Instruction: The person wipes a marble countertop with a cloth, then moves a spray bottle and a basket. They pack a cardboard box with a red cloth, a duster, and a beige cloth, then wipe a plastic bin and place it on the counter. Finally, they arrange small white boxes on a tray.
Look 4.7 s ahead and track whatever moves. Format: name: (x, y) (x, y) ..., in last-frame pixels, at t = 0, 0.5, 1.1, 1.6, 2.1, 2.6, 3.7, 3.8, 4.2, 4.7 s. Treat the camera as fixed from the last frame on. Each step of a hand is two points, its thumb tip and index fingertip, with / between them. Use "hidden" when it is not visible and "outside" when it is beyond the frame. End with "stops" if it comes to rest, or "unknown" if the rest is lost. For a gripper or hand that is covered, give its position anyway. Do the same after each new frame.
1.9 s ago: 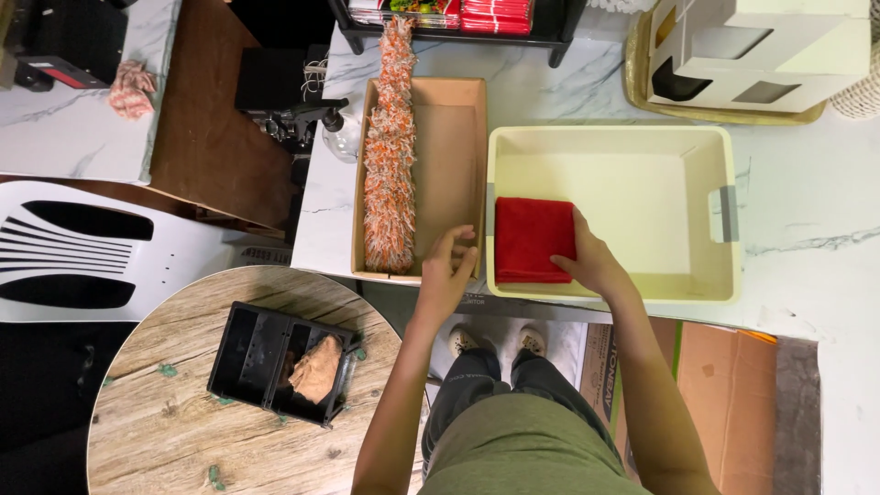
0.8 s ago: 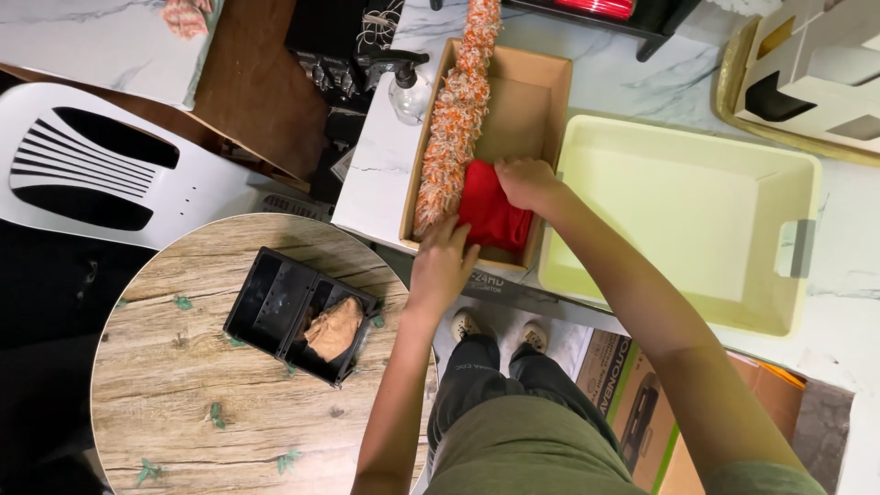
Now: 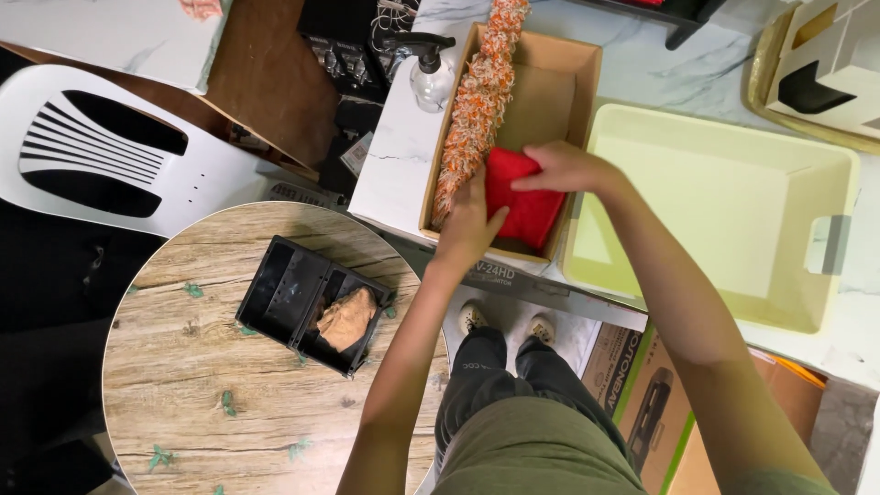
red folded cloth: (523, 199) (540, 130) (538, 77) (535, 94) (522, 111) stops
beige cloth: (346, 318) (346, 318) (346, 318) (346, 318) (346, 318) (354, 312) (353, 306) (358, 314) (377, 278) (413, 238)
left hand: (503, 211)/(481, 167) (535, 145)/(487, 97) (517, 104)/(526, 61) (507, 150)/(503, 118) (479, 229)/(468, 190) (343, 321)/(338, 310) (328, 339)/(352, 332) (323, 337)/(339, 324) (374, 295)/(355, 283) (422, 264)/(381, 245)
right hand: (519, 189)/(532, 170) (564, 125)/(579, 86) (536, 131)/(530, 98) (527, 130)/(522, 94) (509, 177)/(496, 136) (392, 336)/(373, 327) (339, 317)/(336, 306) (350, 328)/(341, 309) (384, 279)/(391, 261) (445, 246)/(453, 233)

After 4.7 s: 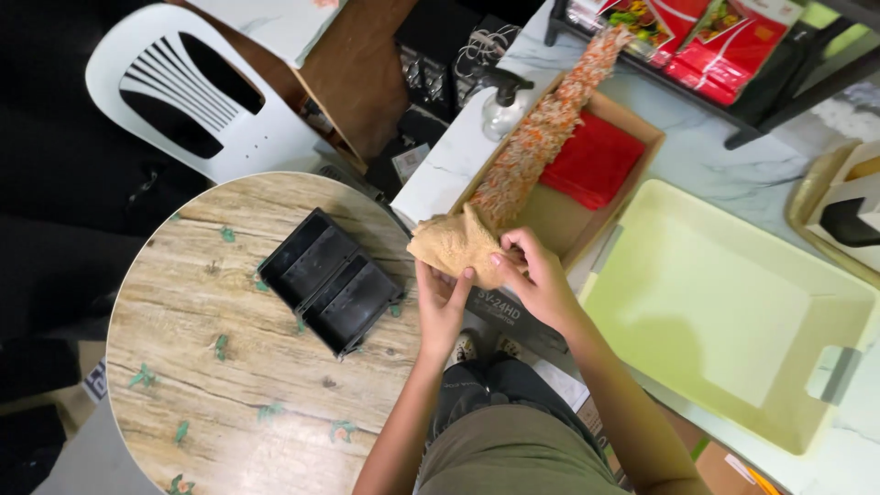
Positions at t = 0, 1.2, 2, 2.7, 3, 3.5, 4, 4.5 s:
beige cloth: (458, 246) (556, 221) (532, 198) (438, 194) (432, 204) (502, 229) (529, 250) (567, 227)
clear spray bottle with black trigger: (502, 110) (502, 110) (502, 110) (482, 124) (495, 116) (555, 205) (581, 186) (581, 186)
left hand: (465, 269)/(433, 239) (516, 172)/(515, 168) (491, 197)/(489, 178) (409, 193)/(411, 192) (405, 203)/(405, 197) (481, 220)/(480, 210) (521, 243)/(518, 228) (521, 219)/(523, 208)
right hand: (494, 258)/(504, 249) (596, 174)/(601, 156) (562, 198)/(570, 178) (475, 116)/(482, 88) (509, 112)/(526, 90) (555, 216)/(567, 193) (554, 272)/(551, 221) (607, 226)/(610, 193)

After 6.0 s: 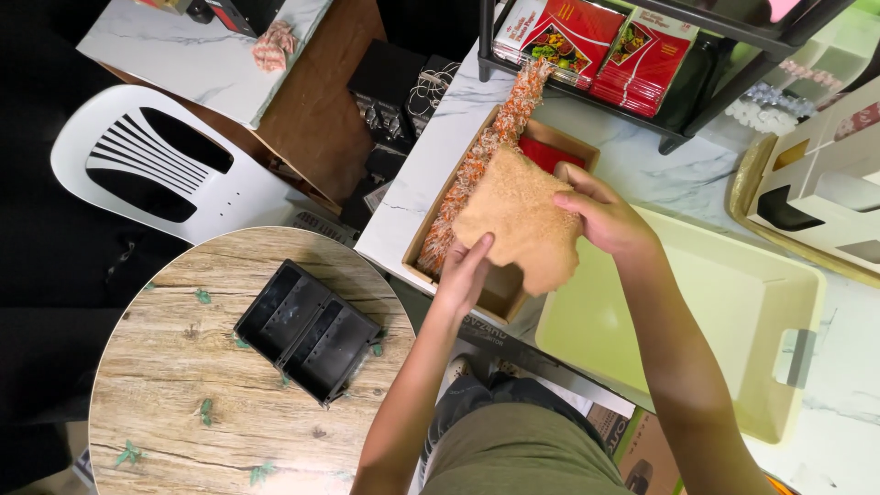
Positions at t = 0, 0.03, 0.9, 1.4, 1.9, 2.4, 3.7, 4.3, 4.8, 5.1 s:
beige cloth: (523, 217) (522, 215) (502, 215) (485, 209) (477, 193) stops
open cardboard box: (502, 220) (502, 220) (502, 220) (502, 220) (510, 220) (493, 216) (475, 198) stops
black two-compartment bin: (308, 331) (308, 331) (308, 331) (308, 331) (308, 331) (308, 331) (308, 331) (338, 312) (345, 360) (427, 382)
left hand: (486, 235)/(491, 227) (487, 233)/(491, 224) (491, 234)/(481, 222) (496, 249)/(490, 236) (473, 282)/(435, 258) (458, 294)/(406, 278) (426, 332)/(429, 322) (380, 378)/(366, 364) (311, 400)/(288, 387) (333, 394)/(316, 373)
right hand: (557, 195)/(564, 198) (557, 193)/(563, 194) (531, 179)/(538, 169) (500, 230)/(500, 180) (569, 176)/(575, 153) (583, 155)/(572, 140) (467, 389)/(451, 361) (388, 337)/(400, 346) (416, 366)/(428, 366) (511, 396)/(526, 399)

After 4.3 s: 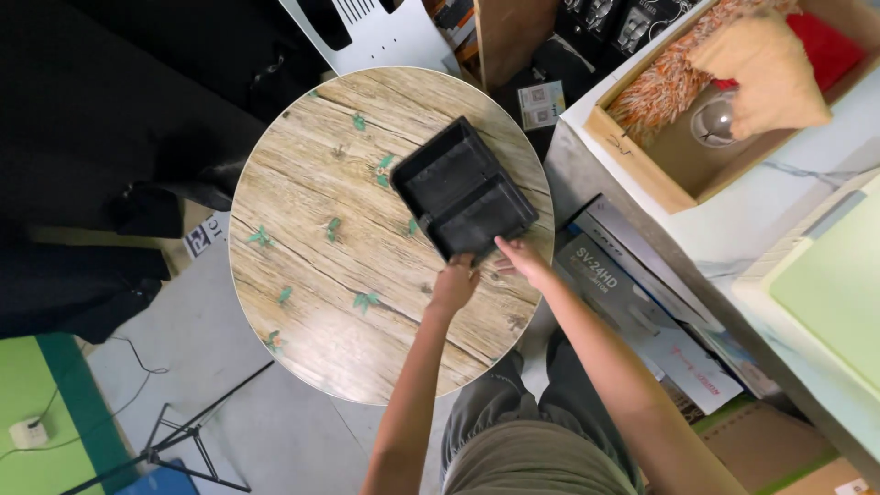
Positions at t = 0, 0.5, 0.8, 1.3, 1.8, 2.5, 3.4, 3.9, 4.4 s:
black two-compartment bin: (463, 193) (484, 236) (620, 296) outside outside outside outside outside hidden
left hand: (480, 272)/(469, 255) (435, 259)/(421, 237) (480, 257)/(473, 230) (859, 400)/outside outside outside outside outside outside
right hand: (496, 239)/(500, 253) (531, 273)/(541, 279) (662, 336)/(670, 346) outside outside outside outside outside outside

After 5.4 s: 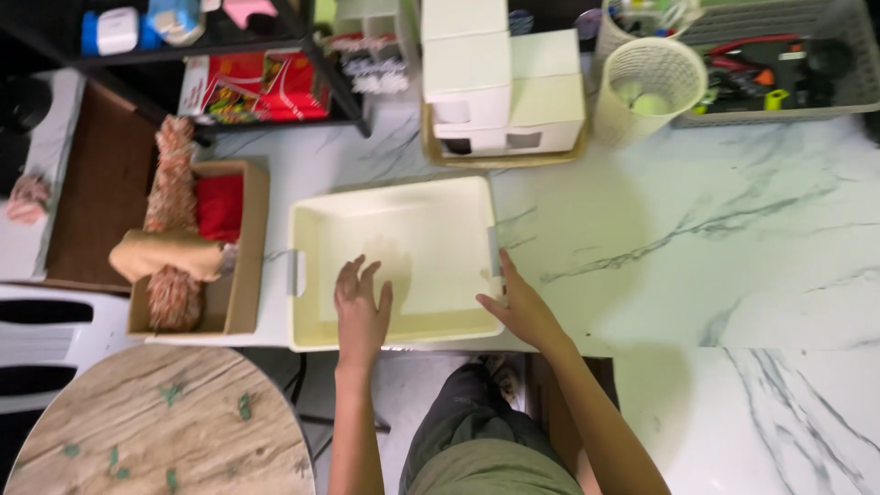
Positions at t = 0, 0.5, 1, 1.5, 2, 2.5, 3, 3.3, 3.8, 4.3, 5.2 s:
pale yellow plastic tub: (395, 261) (411, 254) (622, 240) (873, 302) outside outside (851, 140) stops
left hand: (387, 285)/(376, 264) (322, 297)/(315, 280) (485, 234)/(499, 216) (722, 213)/(735, 184) (822, 219)/(826, 161) outside (821, 241)/(836, 210) (720, 227)/(733, 198) (513, 249)/(514, 226) (445, 236)/(449, 218) (488, 99)/(490, 43)
right hand: (479, 299)/(505, 248) (514, 274)/(523, 255) (704, 326)/(707, 316) outside outside outside outside (796, 273)/(844, 255) (564, 271)/(572, 237) (498, 221)/(498, 186) (519, 82)/(515, 34)

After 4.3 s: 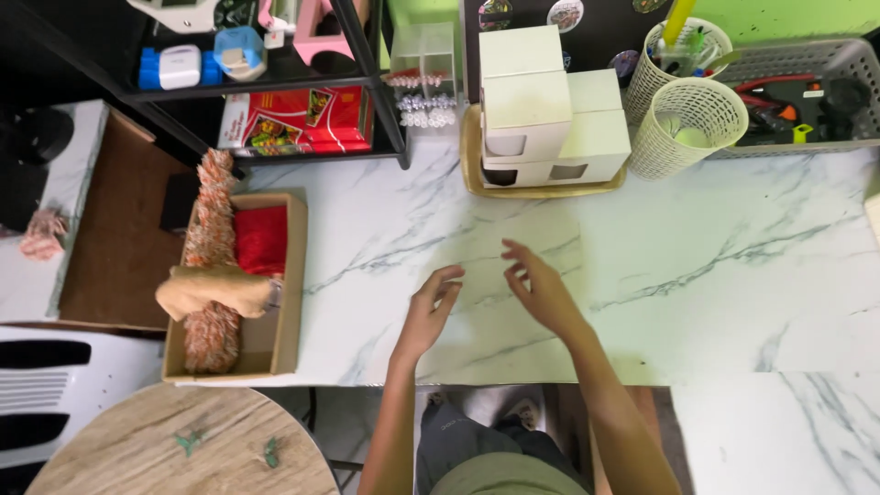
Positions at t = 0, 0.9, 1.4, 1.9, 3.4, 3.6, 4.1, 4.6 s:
beige cloth: (214, 292) (214, 292) (214, 292) (214, 292) (390, 217) (469, 176) (498, 113) (473, 117)
left hand: (456, 289)/(458, 271) (496, 157)/(499, 108) (482, 161)/(480, 108) (275, 280)/(275, 262) (402, 199)/(389, 169) (448, 157)/(438, 122) (471, 127)/(466, 114) (465, 128)/(461, 97)
right hand: (507, 274)/(506, 241) (526, 143)/(523, 101) (502, 144)/(508, 92) (317, 271)/(304, 258) (390, 236)/(376, 180) (478, 168)/(485, 140) (504, 134)/(491, 115) (480, 121)/(468, 104)

